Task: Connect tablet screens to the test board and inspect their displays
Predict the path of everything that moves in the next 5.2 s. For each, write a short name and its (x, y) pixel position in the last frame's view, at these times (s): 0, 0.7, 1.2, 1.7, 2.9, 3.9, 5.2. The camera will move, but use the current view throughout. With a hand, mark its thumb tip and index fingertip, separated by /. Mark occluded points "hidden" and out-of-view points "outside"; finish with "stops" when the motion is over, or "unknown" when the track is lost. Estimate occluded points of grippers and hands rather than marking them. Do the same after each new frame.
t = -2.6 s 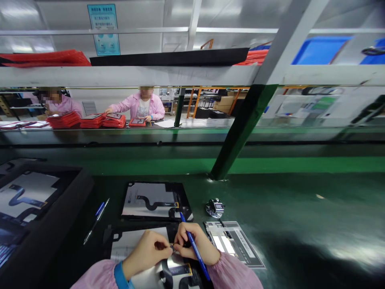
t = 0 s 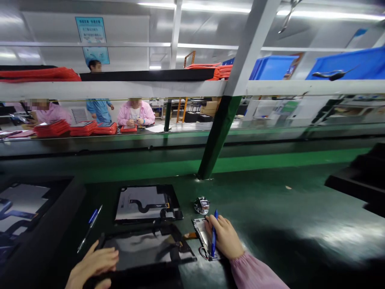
tablet screen with black ribbon cable: hidden (141, 217) (144, 211) (145, 209) (149, 218) (138, 212) (142, 213)
blue pen: (214, 233) (179, 216) (176, 222) (178, 221) (192, 221) (192, 240) (185, 207)
right hand: (206, 222)/(206, 224) (166, 206)/(178, 211) (164, 218)/(175, 221) (162, 219)/(176, 217) (176, 208)/(190, 213) (173, 224)/(184, 231) (163, 199)/(179, 201)

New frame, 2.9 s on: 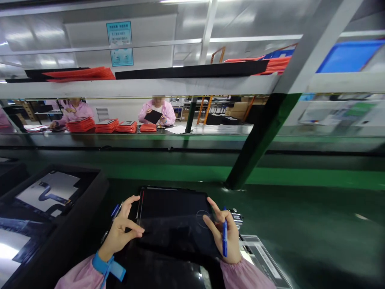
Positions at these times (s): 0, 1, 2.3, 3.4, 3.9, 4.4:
tablet screen with black ribbon cable: (173, 221) (161, 212) (165, 214) (170, 223) (169, 221) (168, 220)
blue pen: (225, 233) (225, 255) (217, 216) (224, 229) (219, 227) (169, 254)
left hand: (143, 229)/(143, 232) (139, 217)/(133, 204) (139, 214)/(134, 203) (131, 208)/(138, 204) (132, 208)/(139, 206) unknown
right hand: (204, 215)/(221, 224) (202, 233)/(215, 243) (190, 204)/(209, 208) (204, 209)/(217, 216) (200, 207)/(205, 207) (162, 236)/(151, 239)

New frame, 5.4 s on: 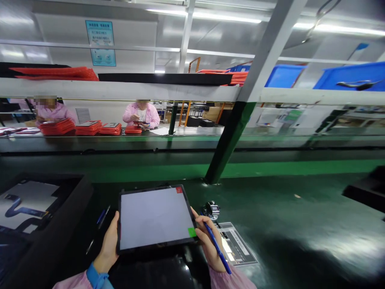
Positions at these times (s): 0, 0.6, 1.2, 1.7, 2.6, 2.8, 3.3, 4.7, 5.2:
tablet screen with black ribbon cable: hidden (161, 220) (166, 221) outside outside outside hidden hidden (176, 173)
blue pen: (217, 246) (234, 245) (235, 245) (227, 272) (222, 272) (220, 271) (245, 283) (222, 236) (222, 227)
right hand: (194, 227)/(197, 223) (222, 232)/(219, 227) (216, 232)/(218, 231) (205, 268)/(221, 278) (195, 250)/(204, 271) (191, 253)/(206, 273) (215, 240)/(202, 247) (198, 231)/(204, 231) (207, 219)/(212, 226)

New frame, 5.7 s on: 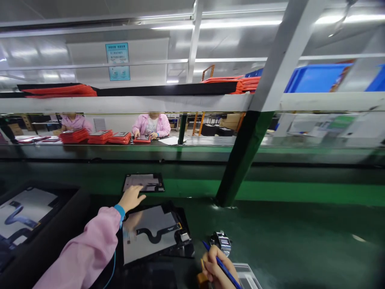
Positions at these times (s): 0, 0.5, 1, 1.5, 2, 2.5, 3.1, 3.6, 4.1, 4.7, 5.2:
tablet screen with black ribbon cable: (143, 182) (48, 184) stops
tablet screen with black ribbon cable: (153, 232) (156, 235) (153, 254) outside (142, 287) (144, 282) outside outside outside outside outside
blue pen: (221, 266) (226, 270) (226, 275) (225, 275) (198, 274) (206, 279) (206, 278) (209, 277) (208, 276) (210, 276) (203, 288)
orange flex test cable: (202, 277) (203, 277) (200, 277) (199, 278) (176, 267) (181, 271) (183, 272) (184, 269) (183, 269) (184, 268) (177, 282)
left hand: (146, 198)/(144, 190) (151, 228)/(146, 215) (140, 238)/(145, 224) (129, 248)/(142, 242) outside outside outside (158, 274)/(158, 243) (159, 275)/(156, 238) (160, 252)/(158, 257) (175, 281)/(168, 285)
right hand: (206, 257)/(214, 268) (205, 253)/(213, 263) (200, 253)/(208, 262) (198, 255)/(207, 266) (175, 264)/(186, 267) (179, 266)/(191, 268) (181, 271)/(192, 271) (181, 264)/(193, 267) (181, 262)/(194, 267) (183, 263)/(194, 268) (175, 277)/(186, 279)

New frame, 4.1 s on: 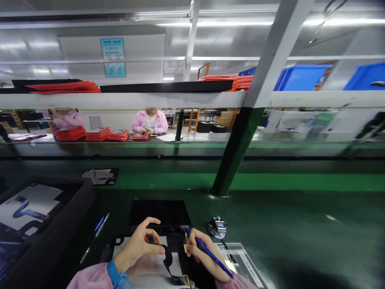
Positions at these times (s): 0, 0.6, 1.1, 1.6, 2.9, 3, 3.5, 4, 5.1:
tablet screen with black ribbon cable: (152, 267) (152, 270) (154, 271) (153, 268) (150, 267) (150, 267) (152, 275) (152, 275) hidden
blue pen: (209, 253) (211, 252) (204, 263) (201, 264) (197, 261) (197, 262) (198, 259) (198, 261) (251, 271)
orange flex test cable: (186, 249) (187, 248) (181, 260) (179, 259) (177, 256) (177, 256) (176, 254) (177, 255) (199, 261)
left hand: (166, 254)/(161, 225) (166, 235)/(163, 240) (180, 258)/(173, 263) (177, 263)/(175, 268) (174, 257)/(175, 264) (175, 258)/(174, 265) (175, 254)/(174, 262) (177, 255)/(175, 263) unknown
right hand: (184, 243)/(195, 247) (186, 244)/(196, 247) (179, 255)/(190, 256) (180, 260)/(188, 262) (176, 254)/(186, 257) (175, 255)/(186, 258) (175, 249)/(185, 252) (175, 250)/(185, 254) (229, 248)/(240, 258)

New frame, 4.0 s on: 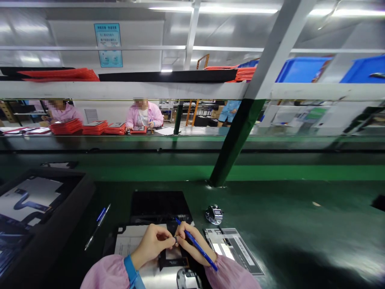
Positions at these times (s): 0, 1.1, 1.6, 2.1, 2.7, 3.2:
tablet screen with black ribbon cable: (154, 258) hidden hidden (150, 246) (147, 221) (151, 220)
blue pen: (197, 244) (245, 251) (240, 259) (235, 250) (235, 249) (200, 231)
orange flex test cable: (176, 240) (197, 244) (197, 244) (197, 244) (197, 244) hidden
right hand: (175, 236)/(184, 238) (225, 232)/(235, 240) (227, 239)/(219, 230) (224, 234)/(222, 235) (221, 233)/(221, 234) (183, 216)/(195, 220)

